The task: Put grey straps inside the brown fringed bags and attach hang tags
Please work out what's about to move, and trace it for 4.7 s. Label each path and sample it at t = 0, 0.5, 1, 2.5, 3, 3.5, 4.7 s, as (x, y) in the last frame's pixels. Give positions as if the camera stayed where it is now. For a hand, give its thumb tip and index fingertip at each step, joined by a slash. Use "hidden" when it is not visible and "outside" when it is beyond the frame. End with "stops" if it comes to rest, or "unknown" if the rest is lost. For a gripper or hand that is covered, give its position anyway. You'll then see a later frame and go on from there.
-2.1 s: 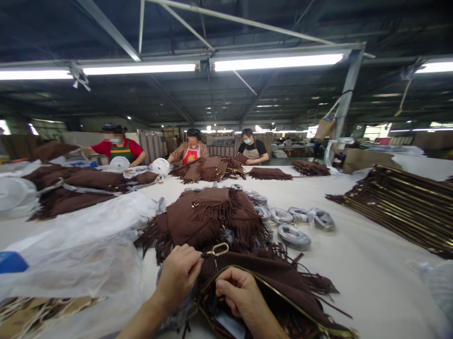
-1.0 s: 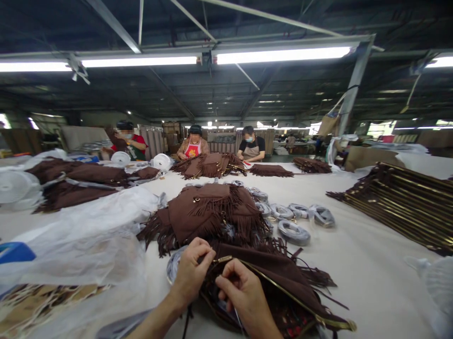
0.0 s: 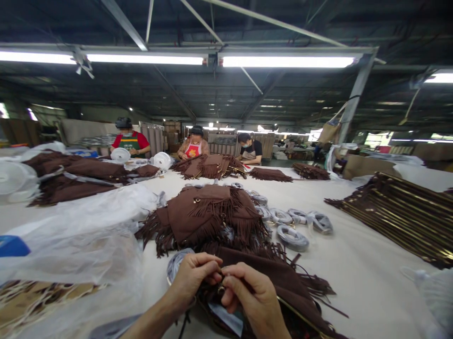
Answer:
brown fringed bag: (273, 287) (273, 290) (270, 290) (262, 294) (260, 312) (271, 313) (246, 294)
coiled grey strap: (177, 264) (177, 264) (177, 264) (180, 287) outside hidden hidden
left hand: (221, 264)/(222, 264) (223, 270)/(224, 276) (225, 276)/(226, 293) (173, 263)/(180, 255) outside (230, 291)/(234, 304) (225, 316)/(232, 334)
right hand: (226, 277)/(220, 281) (229, 267)/(225, 278) (226, 269)/(227, 282) outside unknown

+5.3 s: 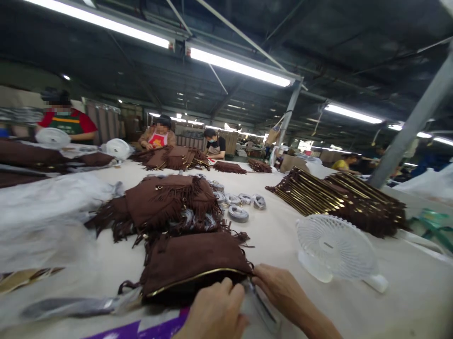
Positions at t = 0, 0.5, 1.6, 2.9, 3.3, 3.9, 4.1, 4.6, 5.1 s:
brown fringed bag: (195, 264) (193, 264) (199, 231) (204, 257) stops
brown hang tag with string: hidden hidden hidden (33, 275) (15, 327) outside outside hidden hidden
left hand: (239, 320)/(240, 307) (234, 276)/(236, 269) (153, 229)/(155, 233) (22, 276)/(17, 294) (62, 258)/(45, 287) (149, 291)/(139, 313) (154, 318)/(147, 328) outside/(168, 338) (159, 332)/outside
right hand: (256, 278)/(253, 284) (244, 258)/(249, 272) (250, 218)/(254, 226) unknown

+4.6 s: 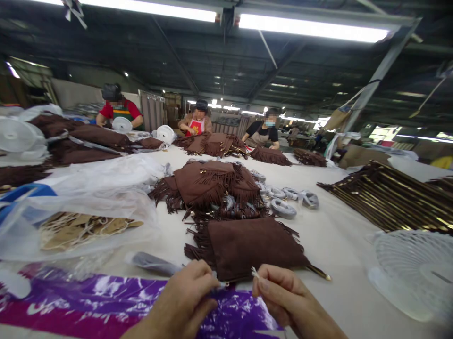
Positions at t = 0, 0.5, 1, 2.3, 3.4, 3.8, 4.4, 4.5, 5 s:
brown hang tag with string: hidden hidden hidden (264, 311) (253, 303) (249, 299) (249, 300) (250, 301) (248, 297)
left hand: (211, 305)/(220, 304) (211, 295)/(216, 304) (199, 270)/(204, 281) (210, 263)/(207, 274) (199, 264)/(197, 276) (199, 261)/(197, 270) (201, 262)/(201, 269) (201, 270)/(200, 277) (200, 265)/(201, 274)
right hand: (255, 281)/(258, 302) (240, 299)/(245, 318) (225, 292)/(233, 309) (214, 262)/(213, 272) (219, 263)/(220, 270) (211, 266)/(214, 269) (208, 263)/(209, 268) (208, 263)/(208, 267) (214, 262)/(209, 261)

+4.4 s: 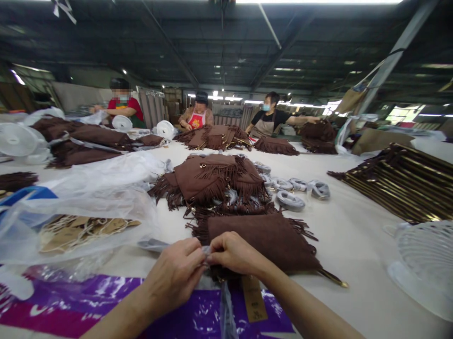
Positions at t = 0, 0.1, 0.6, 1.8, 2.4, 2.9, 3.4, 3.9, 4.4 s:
brown hang tag with string: (254, 300) (255, 302) (253, 298) (241, 287) (243, 290) (244, 291) (244, 284) (225, 274) (214, 239)
left hand: (202, 261)/(202, 268) (201, 269)/(201, 277) (200, 264)/(202, 274) (201, 242)/(197, 259) (210, 254)/(203, 256) (207, 255)/(205, 264) (205, 261)/(200, 261) (199, 246)/(195, 247) (196, 244)/(193, 242)
right hand: (210, 261)/(211, 266) (210, 261)/(210, 266) (215, 260)/(210, 260) (209, 252)/(205, 259) (211, 255)/(207, 263) (214, 254)/(211, 262) (217, 264)/(214, 262) (234, 268)/(216, 254) (222, 239)/(211, 243)

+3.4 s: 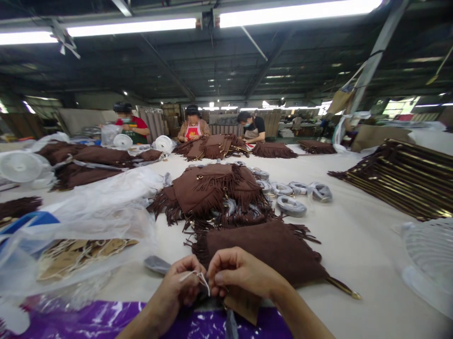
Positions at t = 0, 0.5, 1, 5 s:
brown hang tag with string: (243, 303) (223, 292) (211, 254) hidden
left hand: (202, 279)/(197, 279) (196, 264)/(192, 264) (193, 261)/(190, 259) (222, 255)/(238, 238)
right hand: (213, 282)/(211, 280) (231, 286)/(213, 271) (219, 254)/(209, 259) (233, 266)/(228, 264)

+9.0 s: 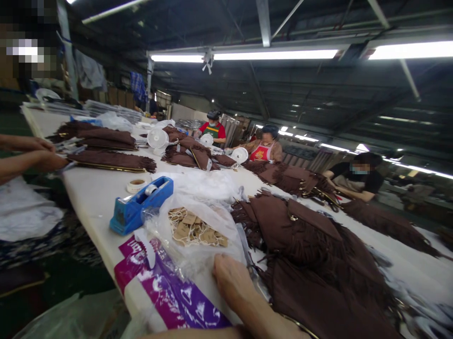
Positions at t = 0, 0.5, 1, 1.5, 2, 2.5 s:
right hand: (222, 272)/(216, 270) (286, 305)/(273, 304) outside outside outside outside

